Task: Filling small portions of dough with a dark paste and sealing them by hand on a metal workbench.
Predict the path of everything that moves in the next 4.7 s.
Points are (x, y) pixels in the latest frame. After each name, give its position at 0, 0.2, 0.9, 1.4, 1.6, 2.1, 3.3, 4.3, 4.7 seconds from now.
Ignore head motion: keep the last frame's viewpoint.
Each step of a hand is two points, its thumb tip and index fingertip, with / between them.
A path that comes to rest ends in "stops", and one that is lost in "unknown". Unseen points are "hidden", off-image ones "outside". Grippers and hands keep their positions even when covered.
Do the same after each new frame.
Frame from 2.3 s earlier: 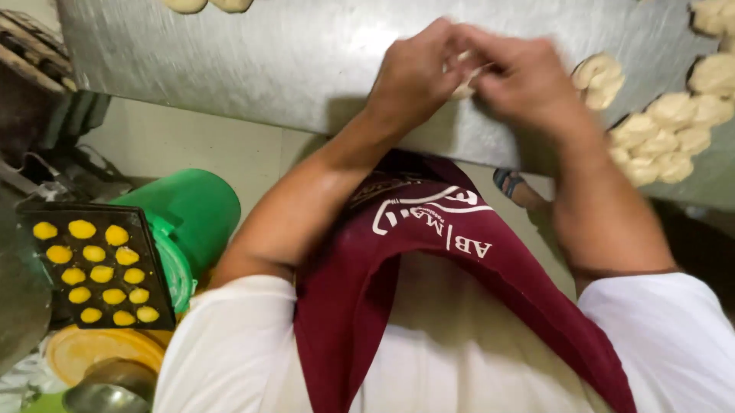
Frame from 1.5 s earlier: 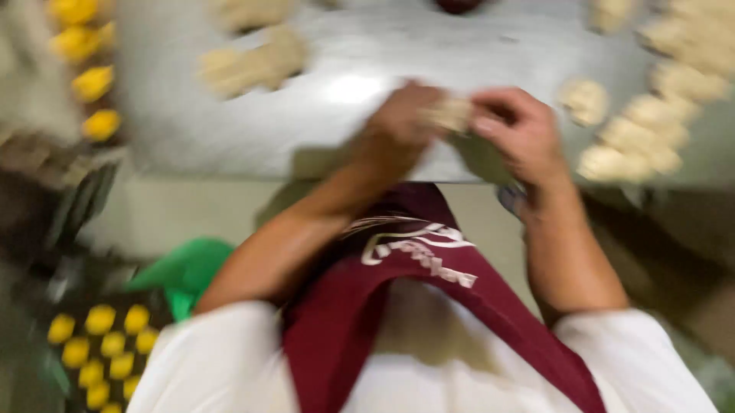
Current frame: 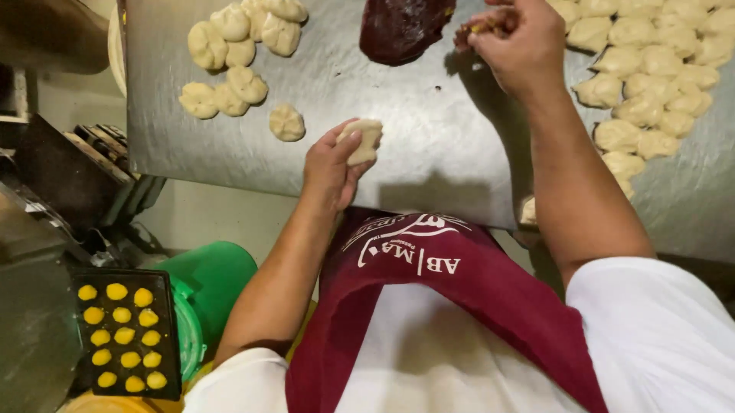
dough piece: (363, 140) (370, 129) (421, 157) (428, 163) (434, 162) (406, 150) (340, 93) stops
dough piece: hidden hidden hidden hidden hidden hidden (368, 153) (435, 151) (441, 155)
small metal spatula: (482, 28) (392, 119) hidden hidden hidden hidden hidden hidden hidden
left hand: (359, 134)/(358, 120) (350, 104)/(380, 111) (418, 167)/(418, 140) (423, 167)/(425, 137) (407, 172)/(405, 135) (406, 153)/(396, 139) (358, 147)/(367, 132) (448, 161)/(442, 142) (437, 160)/(443, 144)
right hand: (474, 36)/(481, 9) (376, 117)/(371, 106) (429, 157)/(427, 141) (432, 154)/(422, 125) (426, 113)/(420, 114) unknown

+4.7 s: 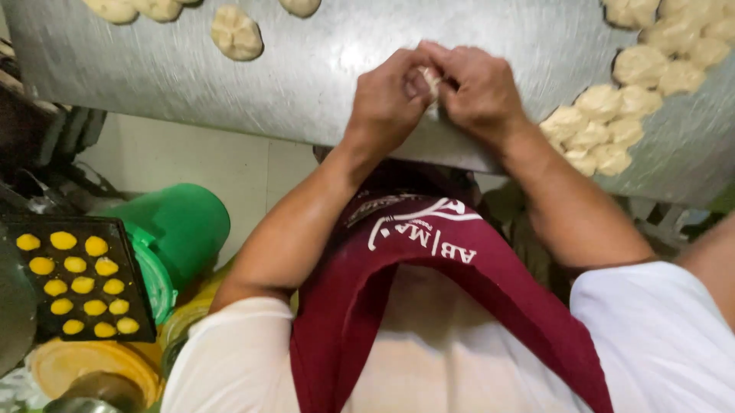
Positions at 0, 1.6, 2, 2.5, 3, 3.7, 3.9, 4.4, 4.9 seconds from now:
dough piece: (428, 84) (134, 67) stops
dough piece: hidden (417, 83) (359, 40) (353, 86) (441, 98) (428, 87) (414, 81) (378, 64) outside
small metal spatula: hidden hidden outside (411, 96) (427, 84) (450, 67) (467, 72) (515, 85) (561, 98)
left hand: (425, 88)/(433, 66) (401, 96)/(402, 69) (345, 25)/(364, 26) (366, 87)/(368, 51) (429, 95)/(431, 90) (428, 83)/(429, 84) (390, 103)/(401, 54) (382, 68)/(369, 51) (390, 47)/(391, 23)
right hand: (445, 79)/(424, 44) outside outside (372, 93)/(367, 78) (448, 105)/(442, 77) (457, 48)/(450, 43) outside (637, 171)/(665, 161) (565, 109)/(595, 94)

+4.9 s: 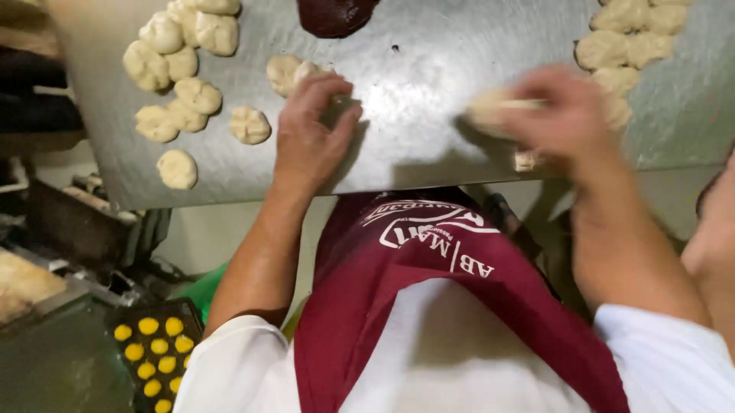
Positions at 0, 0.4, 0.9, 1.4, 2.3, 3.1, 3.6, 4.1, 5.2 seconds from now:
dough piece: (494, 112) (428, 120) (357, 129) (350, 77) (405, 107) (408, 108) (285, 148) stops
dough piece: hidden hidden hidden hidden hidden hidden hidden (634, 138) (356, 98)
left hand: (354, 108)/(349, 91) (401, 123)/(394, 114) (336, 148)/(347, 117) (309, 77)/(335, 65) (400, 104)/(397, 87) (407, 114)/(387, 97) (273, 153)/(252, 130) (269, 153)/(261, 135) (349, 93)/(349, 84)
right hand: (529, 113)/(552, 93) (385, 79)/(374, 68) (384, 4)/outside (350, 96)/(336, 27) (414, 102)/(404, 92) (385, 33)/(376, 23) (584, 140)/(593, 133) (616, 167)/(635, 152) unknown

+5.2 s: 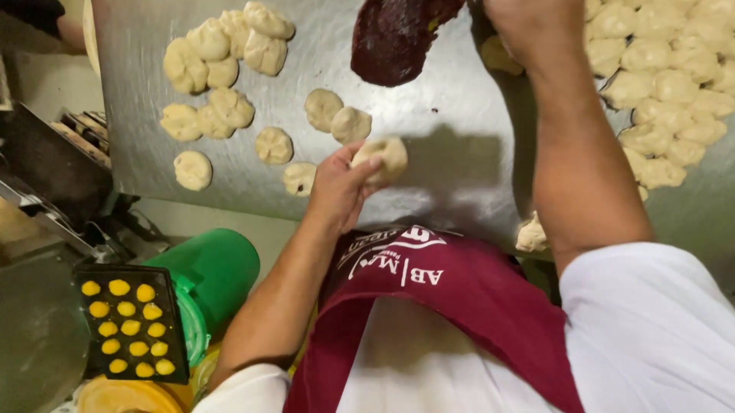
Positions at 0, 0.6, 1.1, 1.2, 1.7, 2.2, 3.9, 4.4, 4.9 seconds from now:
dough piece: (381, 161) (384, 162) (450, 168) (444, 166) (345, 182) (247, 197) (238, 190) stops
dough piece: hidden hidden hidden hidden hidden hidden (376, 160) (395, 179) (448, 173)
left hand: (377, 159)/(376, 142) (382, 183)/(383, 145) (437, 165)/(441, 162) (435, 169)/(441, 155) (410, 183)/(408, 164) (248, 209)/(232, 189) (353, 165)/(376, 154) (388, 196)/(392, 171) (443, 192)/(444, 184)

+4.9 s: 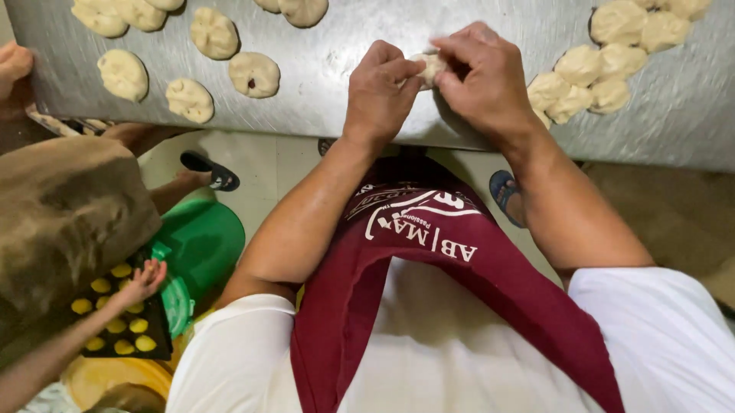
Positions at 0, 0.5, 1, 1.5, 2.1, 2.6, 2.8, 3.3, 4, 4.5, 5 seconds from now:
dough piece: (428, 70) (409, 78) (334, 42) outside stops
dough piece: hidden hidden hidden (389, 44) (414, 38) (397, 90) (375, 113) (414, 208) (458, 128) hidden hidden
left hand: (421, 77)/(422, 68) (390, 77)/(375, 28) (166, 41)/(156, 23) outside (405, 29)/(393, 5) (392, 79)/(394, 64) (373, 110)/(362, 85) (418, 214)/(419, 175) (447, 116)/(454, 112) (419, 200)/(391, 159) (350, 268)/(344, 253)
right hand: (444, 73)/(431, 40) (405, 14)/outside (324, 48)/(332, 20) (429, 68)/(430, 59) outside unknown

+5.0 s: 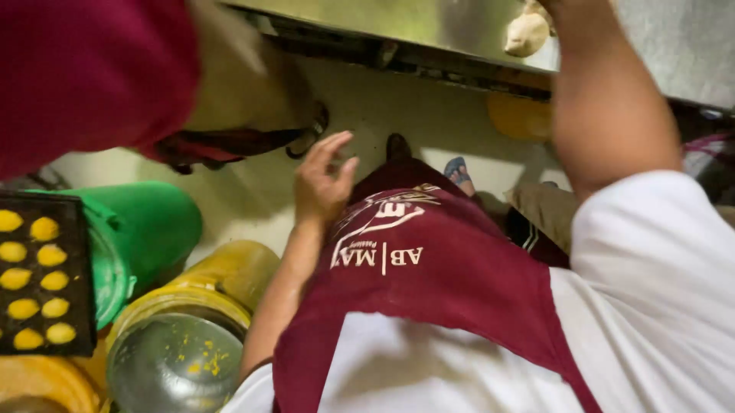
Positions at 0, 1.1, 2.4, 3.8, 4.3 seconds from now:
left hand: (353, 162)/(350, 140) outside outside unknown

